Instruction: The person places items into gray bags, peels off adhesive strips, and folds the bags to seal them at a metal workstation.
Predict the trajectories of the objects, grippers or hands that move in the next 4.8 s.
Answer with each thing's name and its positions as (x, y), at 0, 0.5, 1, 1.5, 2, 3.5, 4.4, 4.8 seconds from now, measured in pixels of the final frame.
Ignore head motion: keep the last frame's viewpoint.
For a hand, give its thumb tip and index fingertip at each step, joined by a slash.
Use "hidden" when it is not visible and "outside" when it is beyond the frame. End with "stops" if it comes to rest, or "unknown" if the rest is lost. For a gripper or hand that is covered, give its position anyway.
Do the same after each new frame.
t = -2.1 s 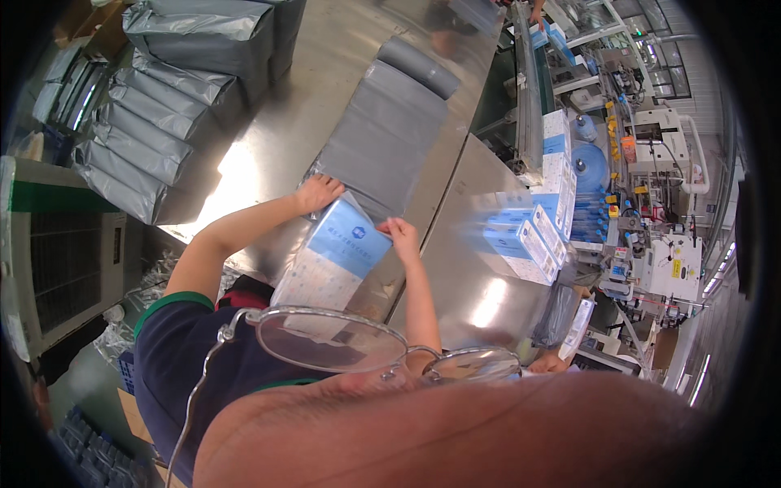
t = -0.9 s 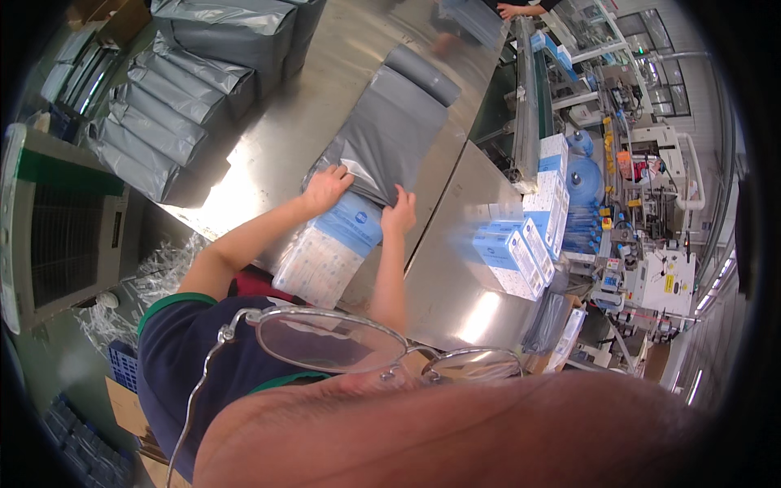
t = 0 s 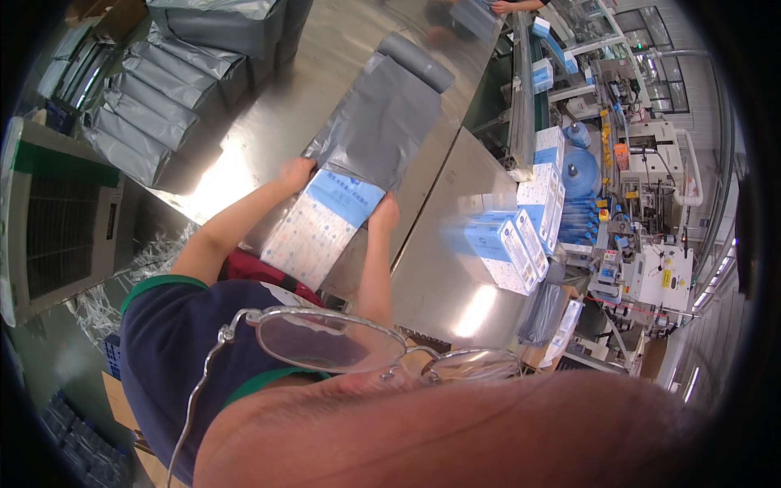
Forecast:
gray plastic mailer bag: (375, 127) (350, 167) (351, 167) (354, 162) (369, 151) (208, 4) (216, 3) (216, 3)
blue and white tissue pack: (500, 250) (500, 250) (500, 250) (500, 250) (500, 250) (471, 204) (328, 194) (326, 203)
gray plastic mailer bag: hidden hidden hidden hidden hidden (371, 130) (391, 111) (375, 124)
left hand: (311, 173)/(311, 172) (288, 205)/(283, 204) (283, 219)/(275, 219) (273, 216)/(277, 218) (306, 170)/(302, 172) (196, 26)/(220, 2) (350, 147)/(349, 144) (315, 165)/(313, 162)
right hand: (387, 196)/(384, 198) (368, 233)/(365, 226) (311, 215)/(316, 212) (329, 257)/(332, 254) (378, 227)/(377, 219) (479, 216)/(497, 196) (379, 164)/(397, 146) (376, 196)/(377, 196)

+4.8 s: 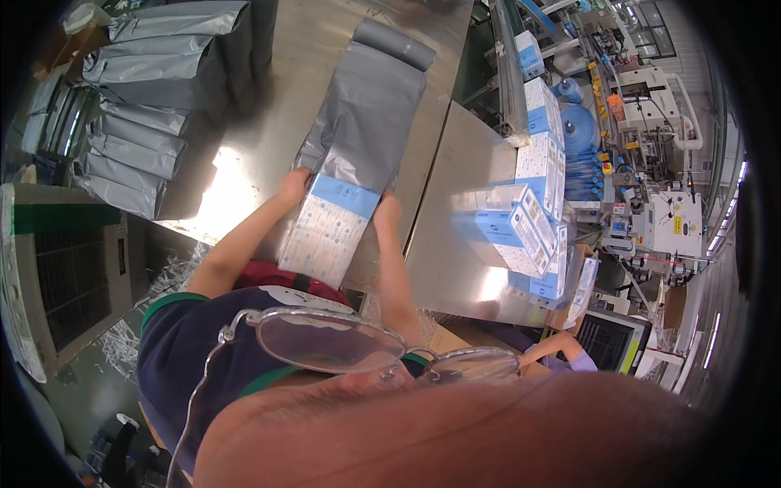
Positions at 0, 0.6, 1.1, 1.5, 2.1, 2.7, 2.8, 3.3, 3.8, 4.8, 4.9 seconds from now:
gray plastic mailer bag: (361, 128) (352, 161) (351, 154) (360, 151) (371, 142) (185, 122) (150, 106) (135, 88) stops
blue and white tissue pack: (515, 229) (515, 229) (515, 229) (515, 229) (515, 229) (509, 230) (508, 236) (408, 216) (328, 222) hidden hidden
gray plastic mailer bag: hidden hidden hidden hidden hidden (361, 135) (361, 135) (361, 135) (367, 115) (353, 151) (356, 150)
left hand: (310, 183)/(307, 179) (296, 220)/(286, 223) (283, 230)/(287, 228) (295, 197)/(305, 194) (327, 146)/(321, 134) (115, 123)/(136, 80) (86, 108)/(105, 71) (301, 177)/(310, 167) (331, 159)/(330, 155) (290, 210)/(284, 209) (290, 214)/(281, 216)
right hand: (378, 200)/(379, 199) (339, 258)/(346, 255) (359, 269)/(363, 268) (376, 234)/(372, 223) (371, 202)/(385, 174) (489, 247)/(507, 218) (492, 251)/(509, 221) (438, 204)/(458, 179) (374, 184)/(384, 166) (358, 251)/(360, 248) (347, 262)/(354, 259)

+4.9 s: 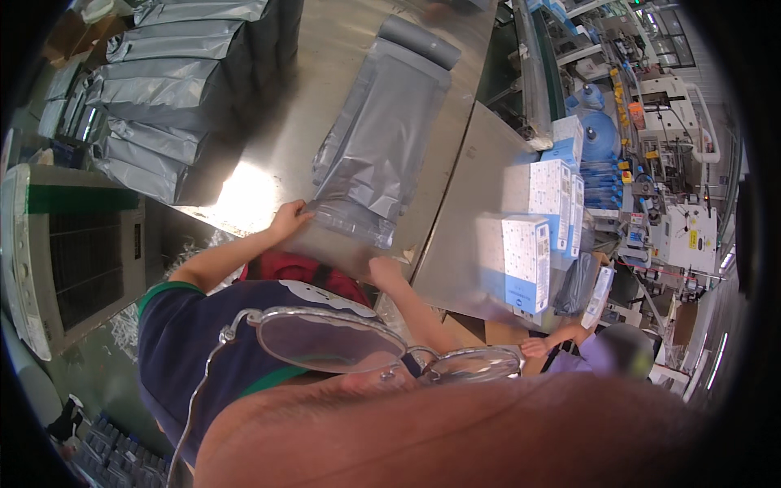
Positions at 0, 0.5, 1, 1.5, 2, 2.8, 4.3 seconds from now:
gray plastic mailer bag: (378, 152) (375, 153) (386, 137) (387, 133) (220, 147) (128, 127) (128, 127)
blue and white tissue pack: (526, 265) (526, 265) (526, 265) (526, 265) (526, 265) (374, 220) (352, 224)
gray plastic mailer bag: hidden hidden hidden hidden (388, 142) (399, 110) (389, 127)
left hand: (311, 215)/(302, 216) (305, 222)/(307, 224) (319, 180)/(320, 181) (349, 139)/(354, 145) (138, 155)/(161, 99) (343, 176)/(350, 167) (335, 176)/(332, 175)
right hand: (366, 264)/(373, 261) (354, 248)/(356, 245) (401, 223)/(402, 216) (387, 199)/(405, 173) (523, 258)/(550, 238) (403, 203)/(420, 187) (398, 195)/(399, 196)

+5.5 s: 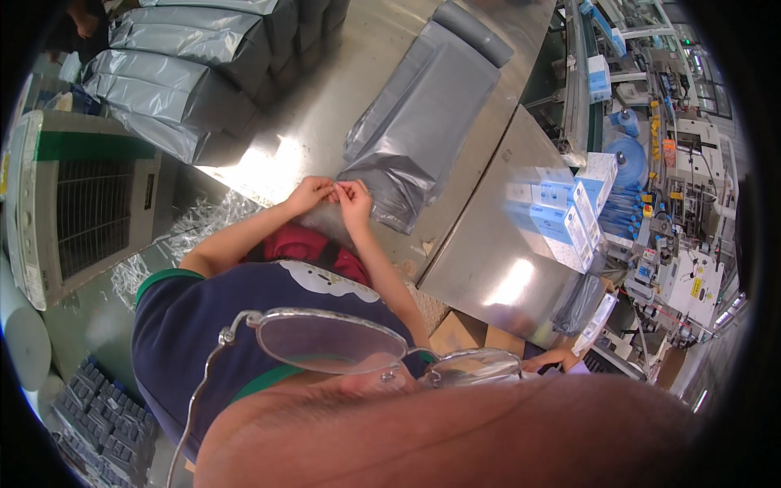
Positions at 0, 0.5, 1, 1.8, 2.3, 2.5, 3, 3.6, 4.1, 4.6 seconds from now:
gray plastic mailer bag: (415, 134) (421, 138) (432, 112) (425, 138) (122, 218) (120, 155) hidden hidden hidden hidden
blue and white tissue pack: (561, 235) (561, 235) (561, 235) (539, 209) (524, 192) (518, 185) (408, 192) (371, 203) (368, 204) hidden
gray plastic mailer bag: hidden hidden hidden hidden (411, 119) (411, 119) (411, 119) (426, 101) (425, 111) (392, 164)
left hand: (334, 190)/(334, 195) (329, 170)/(354, 166) (373, 108)/(365, 124) (390, 154)/(411, 107) (123, 185)/(143, 143) (101, 128)/(117, 101) (99, 166)/(78, 158) (377, 143)/(383, 137) (378, 141)/(378, 135) (313, 199)/(312, 197)
right hand: (339, 188)/(343, 182) (418, 263)/(416, 243) (444, 166)/(437, 168) (534, 224)/(562, 200) (526, 227)/(552, 198) (526, 213)/(553, 186) (454, 175)/(473, 158) (431, 176)/(431, 170) (430, 172)/(453, 163) (385, 242)/(384, 239)

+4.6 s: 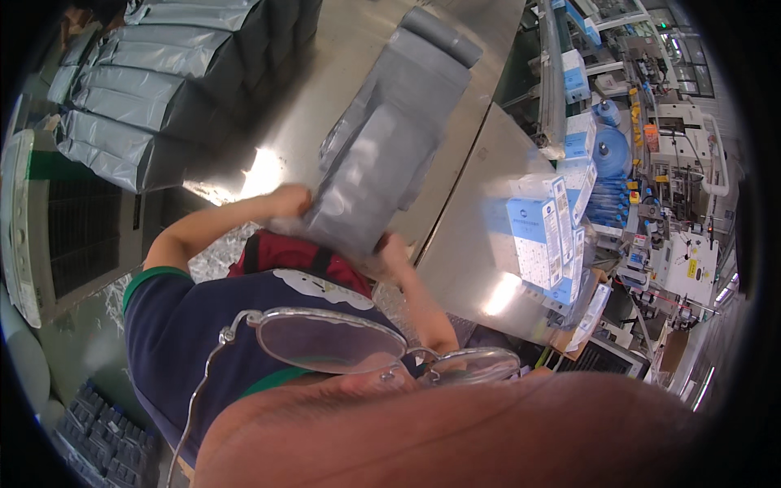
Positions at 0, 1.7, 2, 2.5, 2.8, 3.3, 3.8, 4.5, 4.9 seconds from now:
gray plastic mailer bag: (372, 171) (383, 110) (367, 160) (218, 208) (131, 188) (153, 180) (165, 165) (145, 174) (145, 174)
blue and white tissue pack: hidden hidden hidden hidden hidden hidden hidden (475, 291) (373, 258)
left hand: (299, 213)/(298, 212) (360, 132)/(357, 125) (323, 179)/(342, 128) (225, 213)/(226, 174) (132, 178)/(122, 153) (139, 173)/(149, 162) (137, 152)/(139, 147) (147, 201)/(139, 197) (306, 215)/(313, 203)
right hand: (375, 250)/(373, 247) (408, 175)/(414, 163) (417, 179)/(442, 153) (282, 219)/(273, 170) (198, 210)/(185, 179) (281, 209)/(280, 180) (377, 212)/(389, 200) (466, 292)/(497, 270) (398, 260)/(426, 232)

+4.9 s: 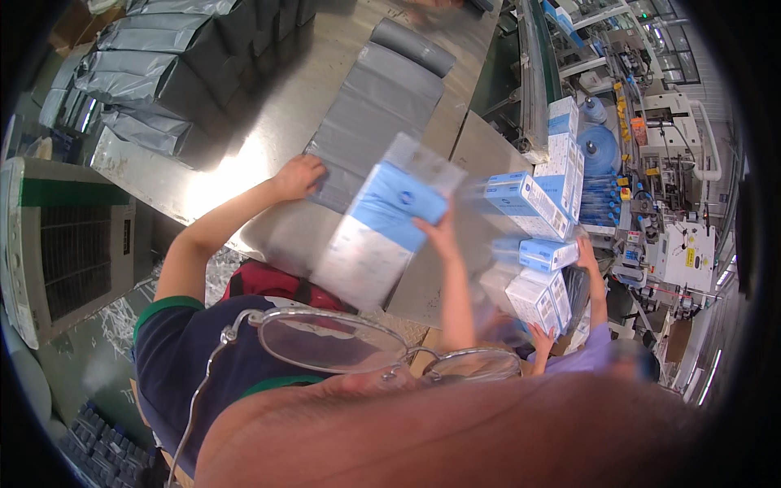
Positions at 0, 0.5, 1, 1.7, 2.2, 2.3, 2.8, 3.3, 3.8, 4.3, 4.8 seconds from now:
blue and white tissue pack: (386, 226) (324, 245) (334, 238) hidden hidden hidden hidden hidden hidden hidden hidden
gray plastic mailer bag: (366, 128) (376, 122) (376, 133) (355, 166) (358, 171) (359, 171) (366, 136) (277, 154) (138, 125) (116, 124) (116, 124)
blue and white tissue pack: (527, 205) (527, 205) (527, 205) (527, 205) (527, 205) (527, 205) (527, 205) (527, 205) (527, 205) (525, 232) (422, 207)
left hand: (312, 188)/(320, 173) (345, 168)/(342, 162) (315, 194)/(313, 192) (287, 239)/(286, 244) (284, 219)/(301, 214) (292, 214)/(306, 212) (323, 161)/(320, 149) (222, 175)/(233, 130) (93, 112)/(106, 83) (278, 216)/(282, 209) (330, 190)/(337, 180)
right hand: (413, 224)/(438, 194) (374, 187)/(389, 167) (383, 217)/(383, 214) (305, 243)/(310, 233) (385, 301)/(378, 277) (384, 271)/(374, 247) (383, 201)/(389, 188) (303, 226)/(331, 185) (326, 213)/(344, 179) (495, 214)/(525, 184) (456, 202)/(467, 185)

